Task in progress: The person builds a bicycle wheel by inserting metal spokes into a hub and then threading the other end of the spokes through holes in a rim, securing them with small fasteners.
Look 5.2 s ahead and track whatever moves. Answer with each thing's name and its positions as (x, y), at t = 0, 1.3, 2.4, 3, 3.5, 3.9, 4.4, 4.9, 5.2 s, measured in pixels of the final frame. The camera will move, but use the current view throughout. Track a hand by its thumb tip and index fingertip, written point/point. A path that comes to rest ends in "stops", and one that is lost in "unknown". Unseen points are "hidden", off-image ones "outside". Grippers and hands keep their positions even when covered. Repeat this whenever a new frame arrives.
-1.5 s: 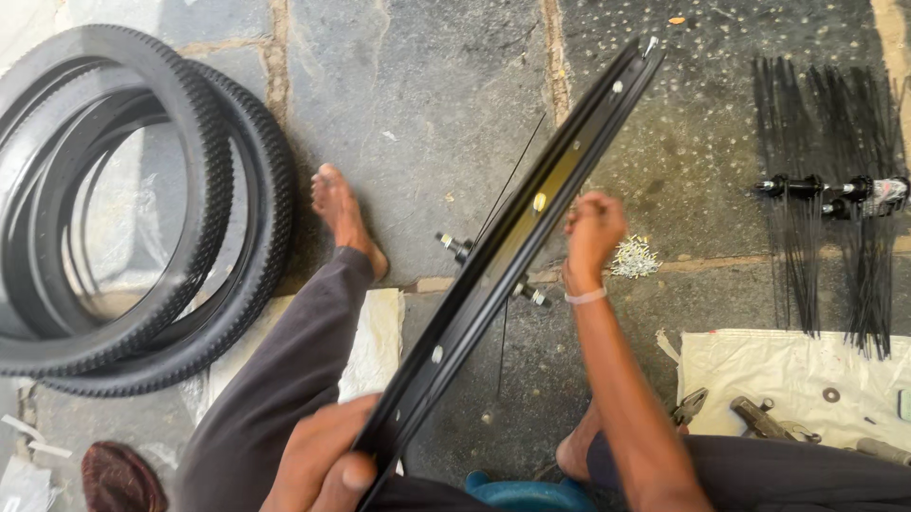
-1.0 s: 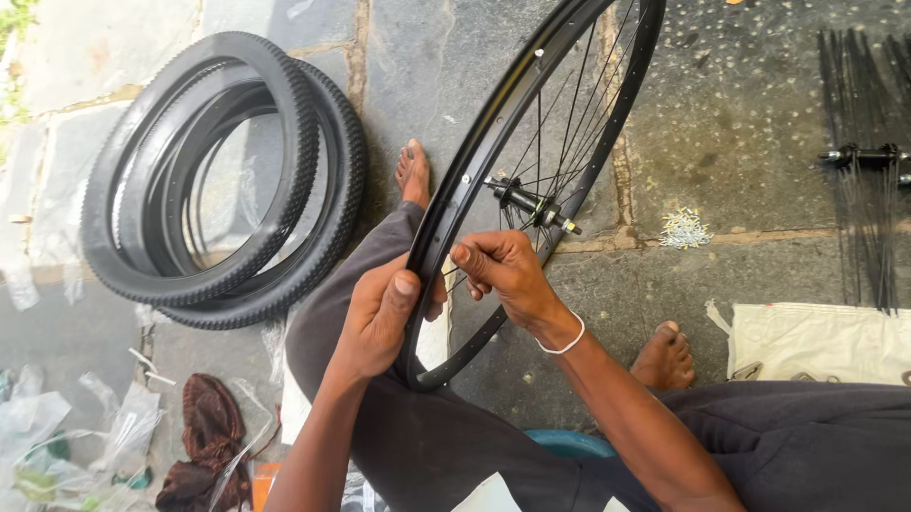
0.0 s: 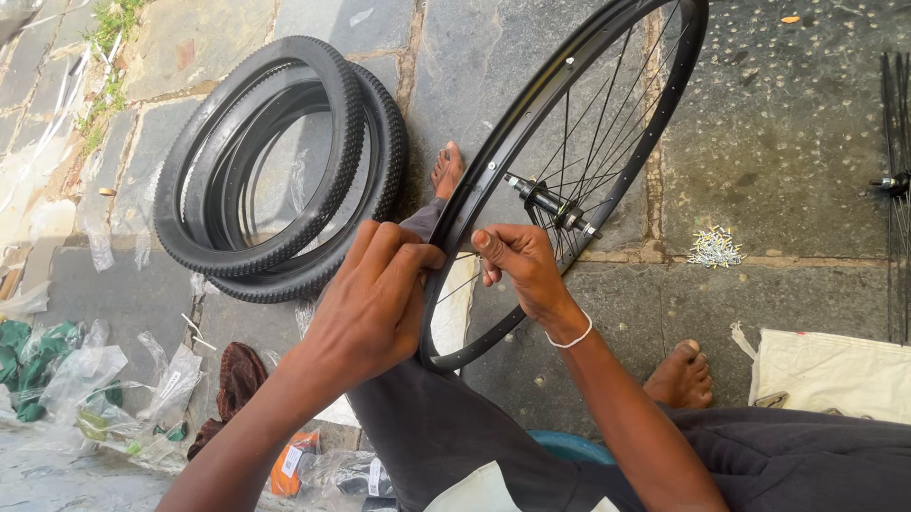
black bicycle wheel with hub and spokes: (552, 188) (550, 192) (563, 200) (565, 202) (565, 199) (556, 201) (559, 137) (535, 134) (550, 144)
small silver spoke nipple: hidden (485, 255) (506, 251) (509, 253) (511, 249) (510, 249) hidden hidden hidden
small silver spoke nipple: hidden hidden hidden hidden hidden hidden hidden (746, 279) (755, 174)
left hand: (423, 277)/(436, 252) (480, 236)/(502, 194) (491, 243)/(514, 195) (500, 241)/(518, 200) (504, 232)/(513, 198) (453, 274)/(446, 210) (536, 257)/(524, 210) (539, 262)/(514, 224) (570, 250)/(543, 216)
right hand: (480, 238)/(484, 269) (532, 228)/(508, 235) (553, 224)/(526, 229) (554, 228)/(531, 236) (553, 224)/(529, 233) (682, 154)/(687, 155) (731, 286)/(754, 277) (737, 279)/(746, 284) (768, 169)/(757, 175)

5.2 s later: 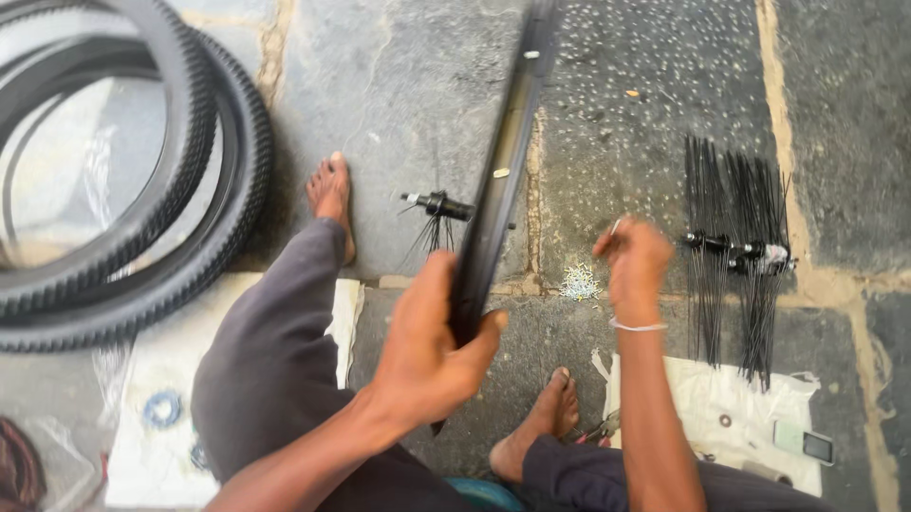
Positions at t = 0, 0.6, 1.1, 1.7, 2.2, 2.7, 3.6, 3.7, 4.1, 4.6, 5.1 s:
black bicycle wheel with hub and spokes: (487, 206) (493, 213) (439, 244) (433, 259) (414, 280) (425, 292) (438, 293) (440, 293) (451, 293) (456, 260) (436, 268)
small silver spoke nipple: (616, 226) (506, 275) hidden hidden hidden hidden hidden hidden hidden hidden hidden
left hand: (496, 315)/(470, 278) (522, 302)/(503, 261) (321, 309)/(336, 285) (263, 347)/(296, 336) (246, 461)/(277, 438) (248, 487)/(282, 445) (275, 502)/(300, 466) (278, 502)/(303, 465) (295, 496)/(312, 461) (329, 359)/(342, 358) (261, 307)/(265, 310)
right hand: (626, 223)/(618, 227) (530, 288)/(536, 268) (387, 280)/(399, 300) (387, 277)/(387, 279) (477, 270)/(481, 260) (468, 286)/(468, 282) (493, 248)/(495, 247) (494, 248)/(495, 244) (526, 209)/(531, 219) (393, 337)/(367, 330) (352, 291)/(356, 313)

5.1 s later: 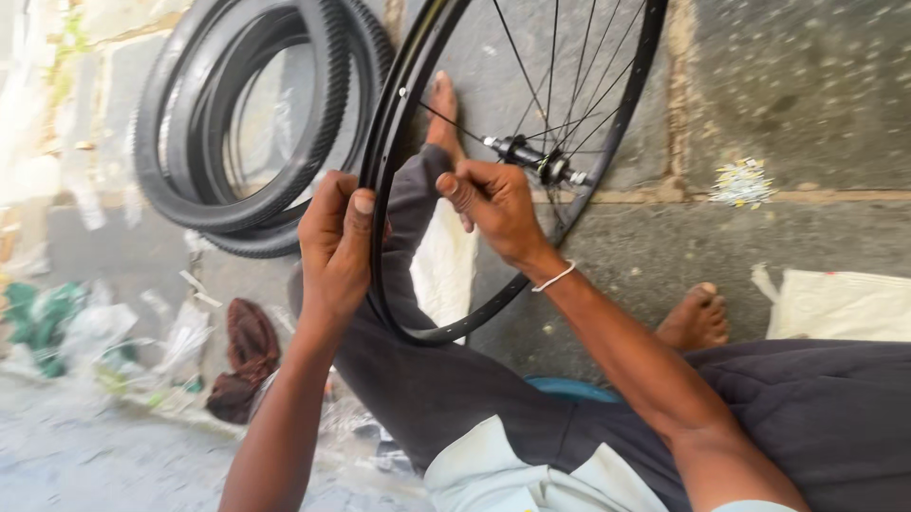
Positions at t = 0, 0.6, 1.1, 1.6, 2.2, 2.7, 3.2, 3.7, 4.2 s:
black bicycle wheel with hub and spokes: (521, 149) (518, 156) (518, 154) (524, 199) (549, 219) (547, 206) (541, 197) (545, 174) (534, 161)
left hand: (364, 191)/(375, 201) (345, 209)/(362, 229) (356, 226)/(398, 234) (358, 332)/(396, 337) (370, 358)/(411, 354) (381, 349)/(426, 325) (387, 329)/(423, 339) (412, 270)/(438, 294) (383, 246)/(436, 240)
right hand: (446, 183)/(458, 211) (436, 198)/(454, 224) (446, 201)/(445, 199) (614, 180)/(619, 167) (629, 170)/(631, 161) (679, 78)/(681, 57) (707, 26)/(710, 6) outside (452, 221)/(468, 250)

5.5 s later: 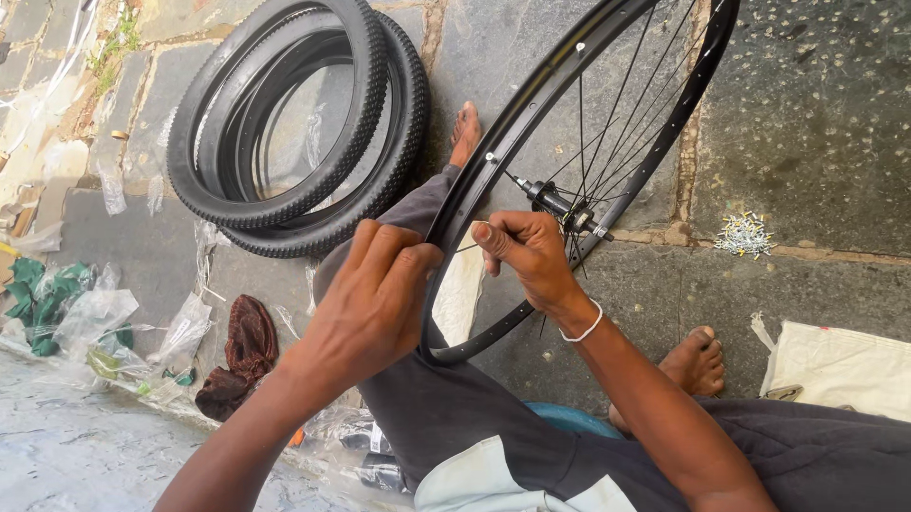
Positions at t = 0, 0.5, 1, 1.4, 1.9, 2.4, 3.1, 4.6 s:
black bicycle wheel with hub and spokes: (567, 185) (565, 188) (568, 185) (555, 198) (553, 201) (553, 193) (556, 191) (570, 162)
small silver spoke nipple: hidden hidden hidden hidden (355, 234) hidden hidden (472, 193)
left hand: (424, 275)/(433, 252) (432, 272)/(437, 250) (422, 273)/(433, 246) (407, 279)/(419, 257) (376, 246)/(341, 218) (403, 253)/(418, 240) (406, 258)/(420, 243) (411, 186)/(483, 185)
right hand: (482, 229)/(493, 261) (482, 230)/(493, 263) (480, 226)/(493, 258) (467, 237)/(482, 267) (459, 237)/(475, 268) (468, 232)/(477, 263) (468, 232)/(474, 263) (539, 179)/(528, 179)

